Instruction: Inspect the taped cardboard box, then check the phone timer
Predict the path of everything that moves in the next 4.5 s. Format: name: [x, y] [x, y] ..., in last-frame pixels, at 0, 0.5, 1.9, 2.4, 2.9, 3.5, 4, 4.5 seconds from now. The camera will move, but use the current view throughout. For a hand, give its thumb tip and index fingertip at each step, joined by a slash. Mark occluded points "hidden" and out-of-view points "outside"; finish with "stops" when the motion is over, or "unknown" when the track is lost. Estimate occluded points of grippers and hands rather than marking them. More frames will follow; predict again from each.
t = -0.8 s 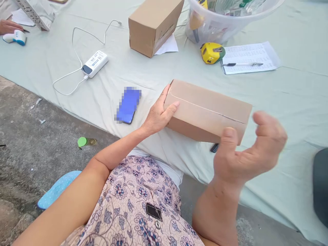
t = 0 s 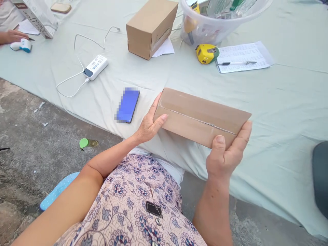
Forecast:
taped cardboard box with black scribbles: [201, 119] [201, 109] [200, 108] [199, 109] [197, 126] [200, 124] [191, 116] [194, 114]
left hand: [167, 115]/[161, 91] [173, 98]/[168, 81] [173, 95]/[172, 76] [172, 96]/[171, 76] [163, 119]/[163, 91] [167, 139]/[161, 127] [164, 126]/[160, 111] [179, 132]/[175, 105]
right hand: [218, 135]/[246, 117] [221, 121]/[241, 105] [222, 121]/[242, 104] [221, 122]/[242, 106] [211, 145]/[241, 128] [196, 154]/[241, 145] [189, 143]/[213, 134] [185, 136]/[213, 132]

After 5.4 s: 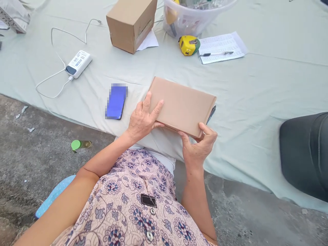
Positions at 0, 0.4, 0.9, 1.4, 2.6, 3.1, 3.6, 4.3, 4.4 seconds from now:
taped cardboard box with black scribbles: [180, 107] [178, 105] [177, 106] [176, 126] [180, 119] [179, 120] [180, 120] [185, 104] [184, 104]
left hand: [164, 125]/[160, 101] [169, 124]/[160, 100] [153, 117]/[146, 96] [140, 139]/[135, 120] [166, 132]/[150, 104] [165, 136]/[150, 105] [164, 135]/[152, 104] [173, 122]/[177, 103] [175, 136]/[175, 105]
right hand: [179, 132]/[198, 124] [171, 124]/[197, 119] [195, 134]/[199, 124] [186, 150]/[206, 136] [175, 135]/[211, 120] [186, 143]/[213, 124] [206, 133]/[216, 110] [184, 137]/[190, 139] [182, 136]/[188, 138]

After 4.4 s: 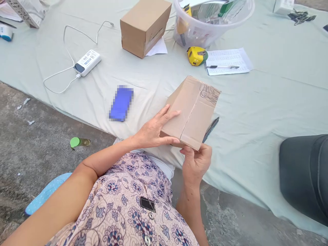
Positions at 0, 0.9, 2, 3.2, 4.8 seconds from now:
taped cardboard box with black scribbles: [190, 113] [193, 112] [192, 109] [186, 105] [182, 105]
left hand: [179, 143]/[181, 112] [158, 123]/[158, 117] [171, 125]/[166, 111] [167, 126]/[167, 111] [158, 118]/[156, 102]
right hand: [185, 144]/[191, 147] [192, 143]/[196, 140] [183, 142]/[191, 133] [169, 139]/[175, 132] [171, 139]/[177, 134]

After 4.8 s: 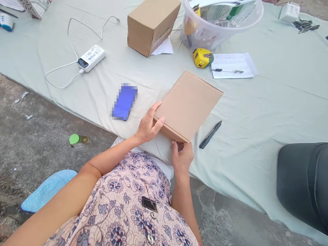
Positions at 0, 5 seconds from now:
taped cardboard box with black scribbles: [187, 107] [200, 110]
left hand: [163, 119]/[161, 103] [174, 128]/[172, 109]
right hand: [174, 140]/[179, 136] [185, 148]/[193, 139]

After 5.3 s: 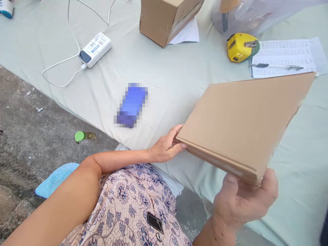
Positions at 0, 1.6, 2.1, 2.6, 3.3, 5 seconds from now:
taped cardboard box with black scribbles: [243, 128] [254, 126] [250, 121] [241, 123] [221, 122] [232, 133]
left hand: [188, 145]/[187, 125] [214, 144]/[229, 113] unknown
right hand: [220, 170]/[262, 165] [195, 152]/[189, 148] [228, 166]/[234, 145] unknown

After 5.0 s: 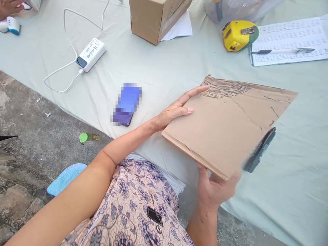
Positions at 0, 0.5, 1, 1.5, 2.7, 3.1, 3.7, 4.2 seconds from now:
taped cardboard box with black scribbles: [227, 125] [230, 122] [232, 122] [237, 122] [213, 114] [215, 112] [218, 112] [217, 117]
left hand: [197, 110]/[208, 82] [173, 117]/[182, 112] [183, 112]/[192, 96] [210, 169]/[230, 146] [181, 143]/[178, 98] [196, 149]/[231, 135] [202, 149]/[225, 135] [191, 131]/[185, 101]
right hand: [199, 163]/[222, 156] [207, 168]/[226, 158] [199, 166]/[233, 168] [187, 153]/[198, 142] [191, 158]/[236, 150] unknown

